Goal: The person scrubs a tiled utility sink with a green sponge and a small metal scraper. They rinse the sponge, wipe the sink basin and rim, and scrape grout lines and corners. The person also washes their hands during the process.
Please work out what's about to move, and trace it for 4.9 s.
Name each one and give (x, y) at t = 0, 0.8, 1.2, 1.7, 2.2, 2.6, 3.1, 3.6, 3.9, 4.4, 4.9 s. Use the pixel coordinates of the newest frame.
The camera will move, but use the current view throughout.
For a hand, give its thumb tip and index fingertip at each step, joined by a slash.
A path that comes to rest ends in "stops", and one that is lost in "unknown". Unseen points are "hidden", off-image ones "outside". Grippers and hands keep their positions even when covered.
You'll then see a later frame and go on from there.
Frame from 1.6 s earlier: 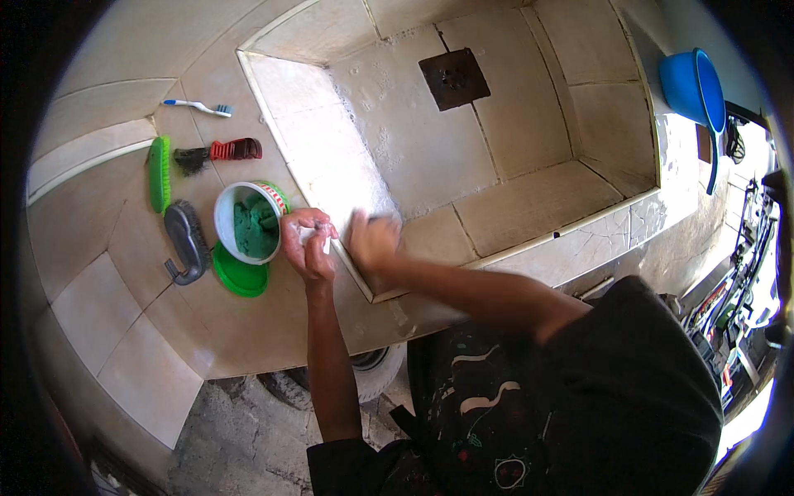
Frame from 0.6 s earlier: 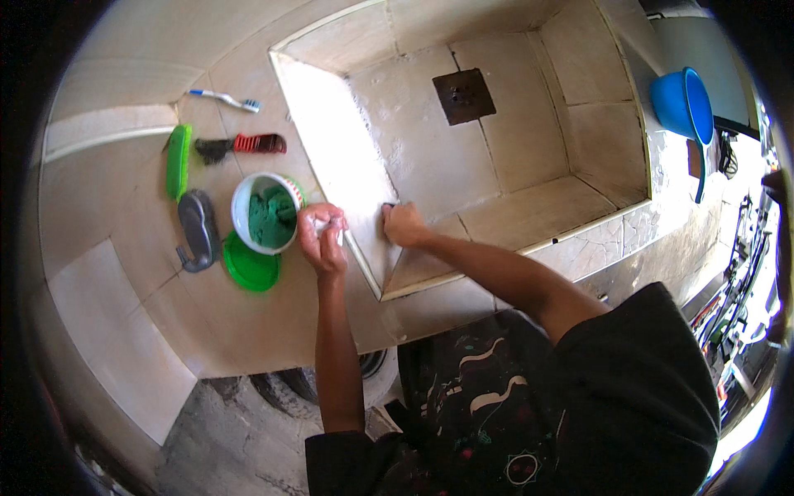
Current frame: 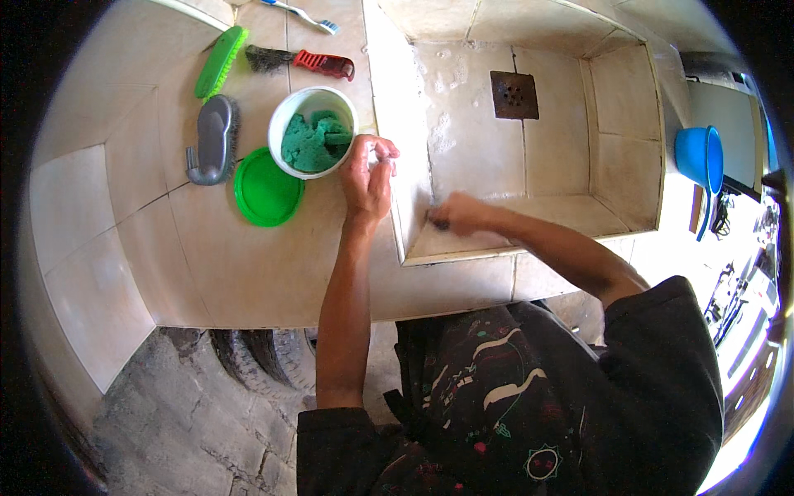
small dark gray scouring pad: (437, 218) (511, 237) (512, 237) (512, 238) (427, 237) (468, 231) (467, 242) (485, 238) (500, 231) (497, 226) (495, 206)
small white soap bar: (378, 159) (371, 201) (386, 264) (376, 260) (413, 248) (401, 264) hidden hidden hidden hidden hidden
left hand: (385, 162)/(385, 157) (381, 202)/(384, 195) (389, 254)/(391, 255) (384, 252)/(386, 255) (414, 245)/(412, 236) (408, 256)/(398, 248) (399, 276)/(394, 267) (398, 273)/(398, 262) (397, 273)/(397, 263) (395, 277)/(396, 266) (394, 278)/(395, 268)
right hand: (448, 238)/(436, 236) (514, 241)/(491, 236) (511, 248)/(484, 235) (505, 253)/(477, 240) (446, 254)/(427, 244) (470, 245)/(463, 234) (451, 253)/(449, 248) (496, 247)/(493, 240) (505, 238)/(503, 234) (500, 236)/(495, 236) (499, 223)/(492, 225)

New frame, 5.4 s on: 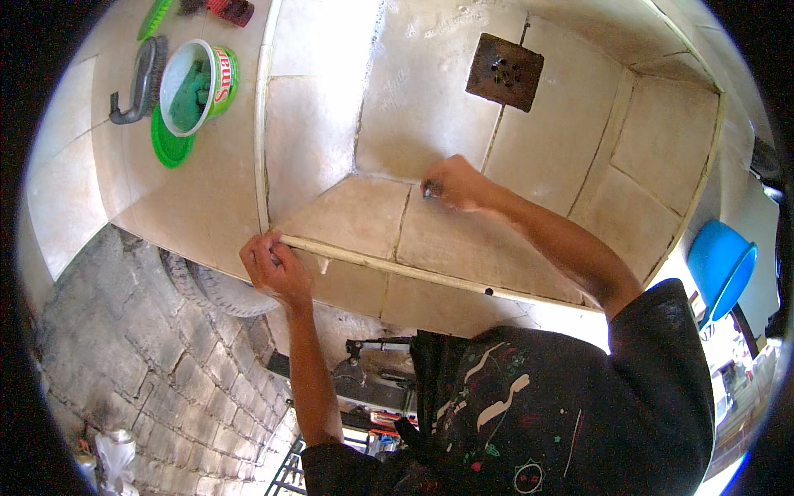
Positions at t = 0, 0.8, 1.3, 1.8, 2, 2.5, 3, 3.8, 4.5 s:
small dark gray scouring pad: (431, 190) (430, 175) (428, 176) (434, 208) (430, 180) (444, 265) (487, 268) (528, 264) hidden
left hand: (272, 244)/(274, 234) (286, 239)/(286, 227) (292, 242)/(293, 228) (290, 246)/(292, 232) (287, 244)/(290, 230) (273, 233)/(279, 222) (270, 233)/(273, 220) stops
right hand: (436, 195)/(426, 184) (423, 187)/(442, 189) (418, 194)/(432, 189) (423, 205)/(432, 199) (437, 190)/(436, 184) (455, 287)/(431, 257) (473, 294)/(446, 267) (493, 282)/(468, 259) (513, 276)/(497, 251)

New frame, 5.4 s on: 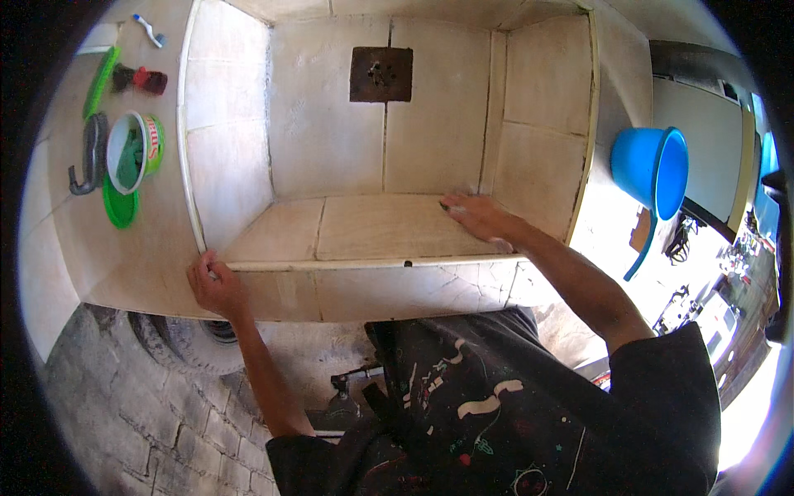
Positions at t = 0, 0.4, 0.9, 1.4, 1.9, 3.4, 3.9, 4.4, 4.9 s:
small dark gray scouring pad: (449, 206) (494, 226) (412, 251) (493, 261) (564, 270) (460, 199) (416, 210) (490, 218) (451, 212)
small white soap bar: (211, 270) (211, 265) (221, 243) (229, 255) hidden (304, 180) stops
left hand: (210, 265)/(211, 252) (209, 258)/(210, 247) (216, 249)/(215, 237) (232, 255)/(233, 243) (424, 244)/(432, 214) (429, 209)/(441, 202) (416, 213)/(422, 204) (470, 230)/(472, 223) (463, 220)/(462, 215)
right hand: (424, 218)/(417, 207) (441, 243)/(434, 227) (434, 268)/(430, 239) (455, 244)/(442, 232) (573, 274)/(565, 254) (485, 212)/(487, 206) (527, 277)/(552, 269) (517, 279)/(545, 272) (519, 278)/(544, 270)

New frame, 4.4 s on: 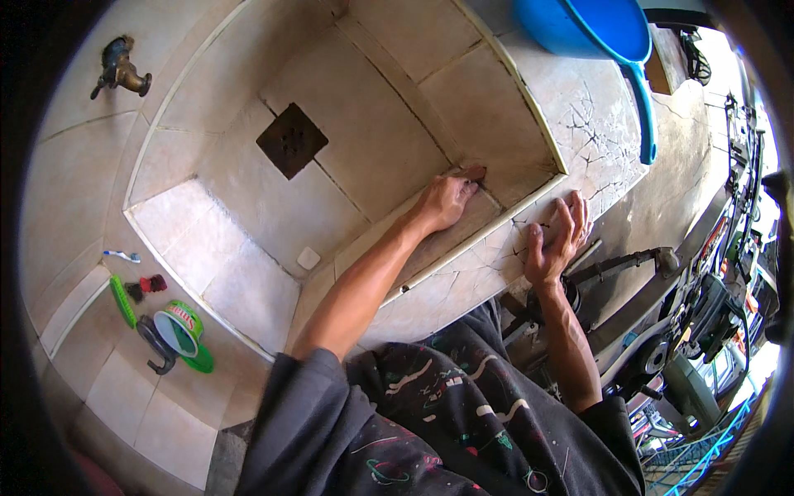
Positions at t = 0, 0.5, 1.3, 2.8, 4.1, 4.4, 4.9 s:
small dark gray scouring pad: (474, 181) (436, 201) (428, 207) (495, 210) (359, 298) (373, 287) (447, 225)
left hand: (460, 207)/(463, 195) (450, 202)/(450, 194) (453, 214)/(461, 199) (462, 239)/(489, 226) (429, 259)/(446, 242) (391, 283)/(409, 267) (443, 235)/(460, 223)

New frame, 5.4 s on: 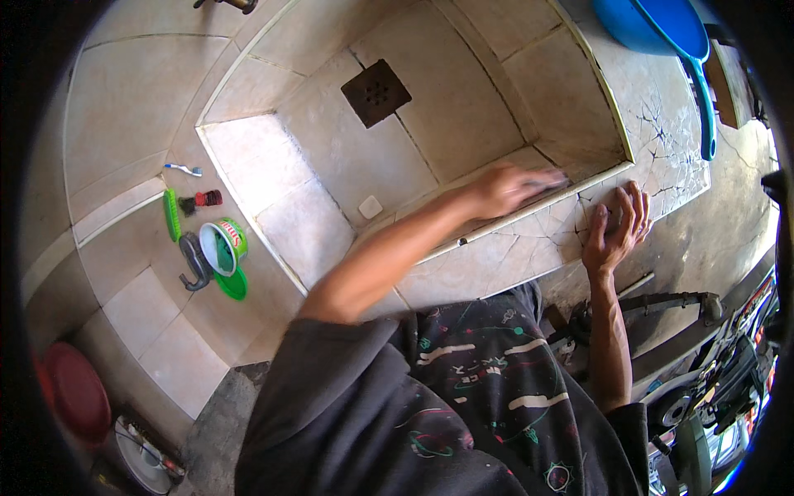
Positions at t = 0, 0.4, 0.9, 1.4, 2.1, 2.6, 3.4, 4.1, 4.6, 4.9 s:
small dark gray scouring pad: (552, 184) (497, 182) (515, 159) (476, 189) (480, 214) (510, 197) (580, 170) (595, 171) (582, 175) (579, 175)
left hand: (528, 195)/(549, 188) (494, 188)/(507, 180) (505, 168)/(513, 164) (475, 195)/(487, 184) (477, 222)/(495, 209) (520, 196)/(530, 184) (555, 165)/(563, 158) (573, 175)/(587, 168) (555, 170)/(575, 165) (554, 182)/(573, 175)
right hand: (602, 206)/(619, 187) (602, 208)/(619, 189) (600, 210)/(617, 193) (599, 207)/(617, 189) (602, 202)/(617, 185) (600, 207)/(615, 190) (591, 217)/(603, 198) (588, 222)/(598, 204) stops

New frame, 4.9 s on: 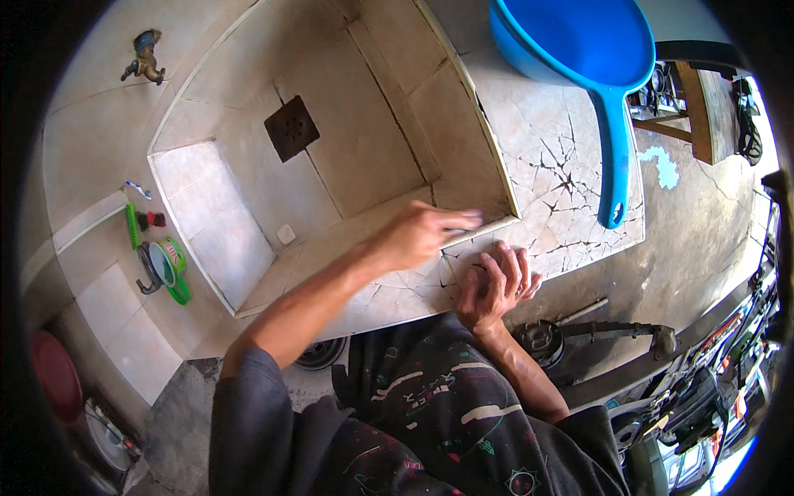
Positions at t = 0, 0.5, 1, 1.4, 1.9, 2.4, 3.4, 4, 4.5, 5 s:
small dark gray scouring pad: (466, 222) (427, 234) (420, 194) (424, 217) (428, 214) (434, 216) (436, 228) (449, 206) (470, 207) (439, 196)
left hand: (436, 229)/(460, 222) (417, 227)/(444, 219) (399, 207)/(414, 204) (405, 212)/(407, 213) (406, 218)/(423, 215) (407, 230)/(432, 225) (436, 233)/(461, 220) (457, 215)/(463, 202) (476, 201)/(493, 199) (438, 204)/(442, 198)
right hand: (477, 272)/(486, 257) (477, 272)/(486, 256) (479, 275)/(486, 258) (477, 276)/(483, 259) (476, 274)/(483, 259) (481, 270)/(487, 255) (476, 275)/(482, 259) (481, 267)/(487, 253) (542, 289)/(552, 261) (705, 418)/(706, 416)

